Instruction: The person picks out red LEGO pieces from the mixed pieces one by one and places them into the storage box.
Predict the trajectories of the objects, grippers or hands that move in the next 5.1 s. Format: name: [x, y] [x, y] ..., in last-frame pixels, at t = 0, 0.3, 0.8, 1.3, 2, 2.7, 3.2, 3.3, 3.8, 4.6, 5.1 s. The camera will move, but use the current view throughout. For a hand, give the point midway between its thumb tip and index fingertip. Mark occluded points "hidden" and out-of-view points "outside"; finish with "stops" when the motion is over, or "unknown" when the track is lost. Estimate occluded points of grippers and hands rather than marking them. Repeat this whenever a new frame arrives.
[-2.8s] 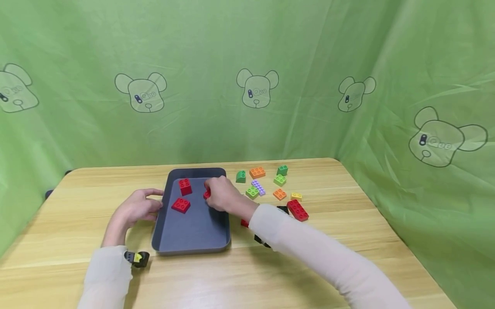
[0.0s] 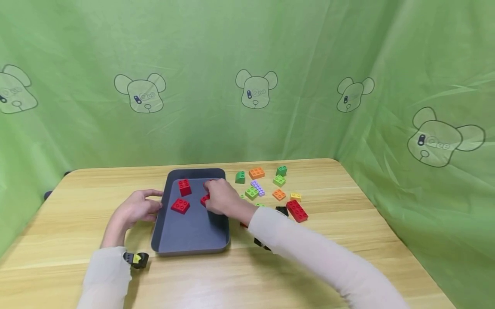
curved red LEGO brick: [244, 225] [244, 225] [244, 225] [244, 225] [243, 223] [243, 221] [242, 220] [242, 219] [239, 213] [221, 196] [192, 196]
right hand: [221, 198] [228, 190] [239, 190] [247, 206] [254, 218] [258, 220] [257, 220] [257, 219] [253, 214] [233, 196] [206, 197]

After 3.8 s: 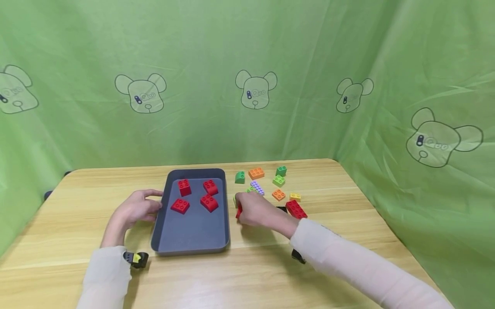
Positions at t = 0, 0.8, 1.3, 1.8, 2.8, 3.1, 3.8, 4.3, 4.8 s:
curved red LEGO brick: [239, 213] [221, 195] [193, 196] [175, 208] [173, 226] stops
right hand: [253, 214] [233, 196] [205, 197] [192, 210] [188, 226] [188, 228] [190, 230] stops

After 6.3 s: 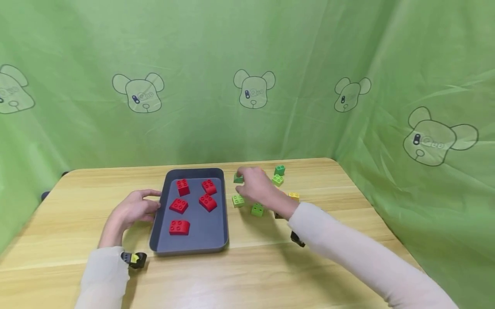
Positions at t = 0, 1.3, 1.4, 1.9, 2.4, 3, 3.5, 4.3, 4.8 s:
long red LEGO brick: [295, 211] [295, 211] [295, 211] [295, 212] [294, 212] [282, 201] [254, 192] [211, 197] [200, 209]
right hand: [250, 181] [299, 202] [300, 203] [303, 207] [302, 207] [290, 196] [265, 187] [228, 196] [216, 206]

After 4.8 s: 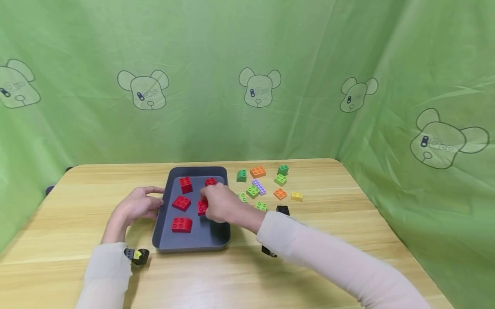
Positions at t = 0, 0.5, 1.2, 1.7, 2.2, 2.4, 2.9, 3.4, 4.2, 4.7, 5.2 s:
long red LEGO brick: [204, 208] [202, 219] [201, 223] [201, 223] [202, 224] [202, 223] [202, 223] [202, 223] [203, 223] [209, 221] [209, 221]
right hand: [219, 205] [218, 214] [218, 221] [217, 221] [218, 222] [218, 221] [218, 221] [219, 221] [219, 221] [218, 214] [230, 181]

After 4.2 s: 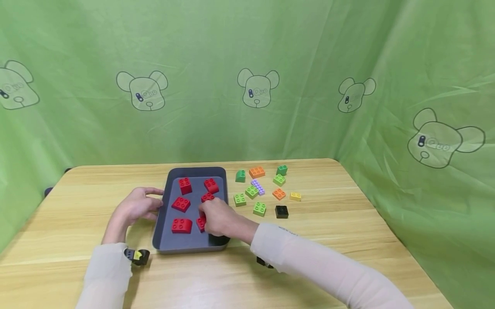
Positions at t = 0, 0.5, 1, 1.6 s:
right hand: [219, 221] [218, 214] [229, 181] [241, 191]

